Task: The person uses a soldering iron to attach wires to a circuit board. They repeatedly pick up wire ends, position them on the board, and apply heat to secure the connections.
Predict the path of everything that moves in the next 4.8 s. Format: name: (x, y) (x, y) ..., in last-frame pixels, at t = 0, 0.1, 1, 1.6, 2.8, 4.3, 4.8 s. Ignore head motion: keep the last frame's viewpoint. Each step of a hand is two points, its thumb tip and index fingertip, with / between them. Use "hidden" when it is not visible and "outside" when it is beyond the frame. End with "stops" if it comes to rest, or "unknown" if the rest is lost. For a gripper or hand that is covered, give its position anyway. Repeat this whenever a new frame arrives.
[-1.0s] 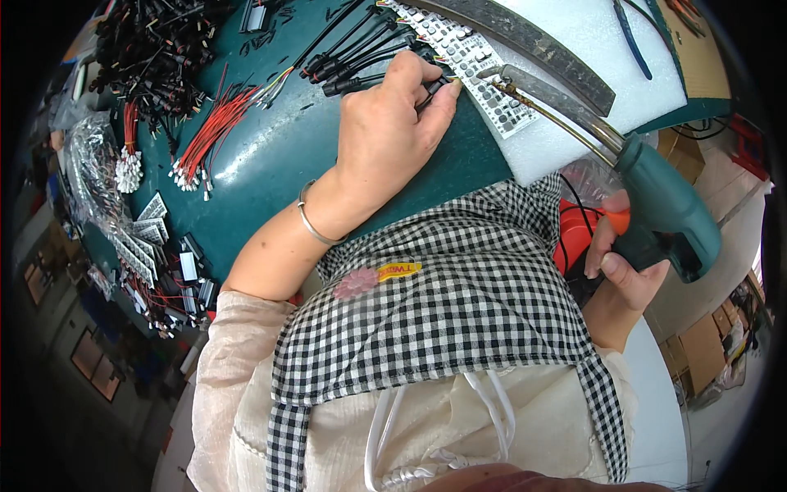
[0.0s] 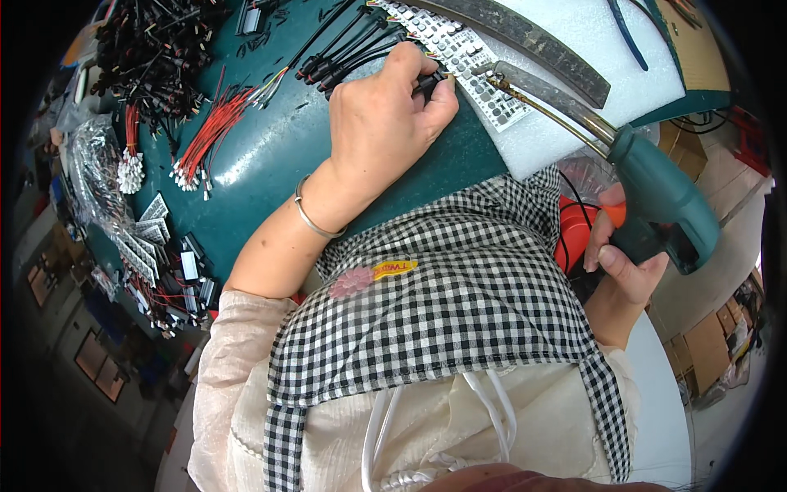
green soldering gun: (649, 182) (647, 180) (622, 178) (665, 170) (671, 163) (626, 177) (674, 179)
black connector cable: (424, 82) (424, 82) (428, 83) (430, 84) hidden (476, 84) (477, 84)
left hand: (448, 82)/(427, 75) (449, 82)/(427, 75) (445, 81)/(430, 73) (447, 82)/(434, 73) (471, 98)/(470, 84) (488, 88)/(473, 75) (488, 88)/(473, 75)
right hand: (607, 246)/(623, 179) (601, 249)/(620, 181) (580, 244)/(601, 198) (618, 241)/(628, 165) (625, 237)/(641, 160) (585, 237)/(600, 200) (628, 237)/(635, 169)

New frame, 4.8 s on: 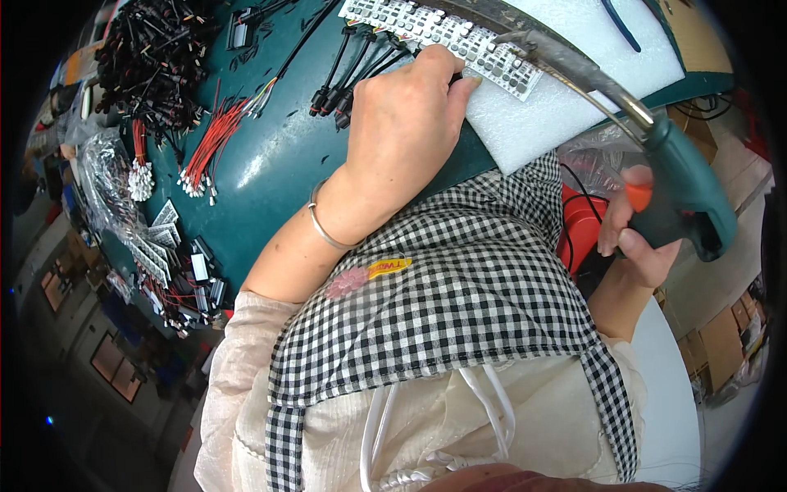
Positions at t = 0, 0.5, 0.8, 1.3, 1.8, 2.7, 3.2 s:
green soldering gun: (674, 166) (677, 152) (678, 158) (689, 125) (662, 83) (624, 12) (639, 26)
black connector cable: (453, 80) (454, 79) (419, 88) (356, 114) stops
black connector cable: (275, 7) (275, 7) (275, 7) (275, 7) outside (476, 113) (483, 119)
left hand: (471, 83)/(454, 70) (472, 88)/(453, 77) (435, 101)/(420, 83) (403, 112)/(381, 85) outside (472, 113)/(485, 111) (484, 124)/(490, 117)
right hand: (626, 230)/(632, 157) (629, 229)/(634, 143) (624, 231)/(630, 143) (622, 191)/(659, 124) (592, 167)/(640, 87) (515, 120)/(558, 23) (516, 126)/(556, 39)

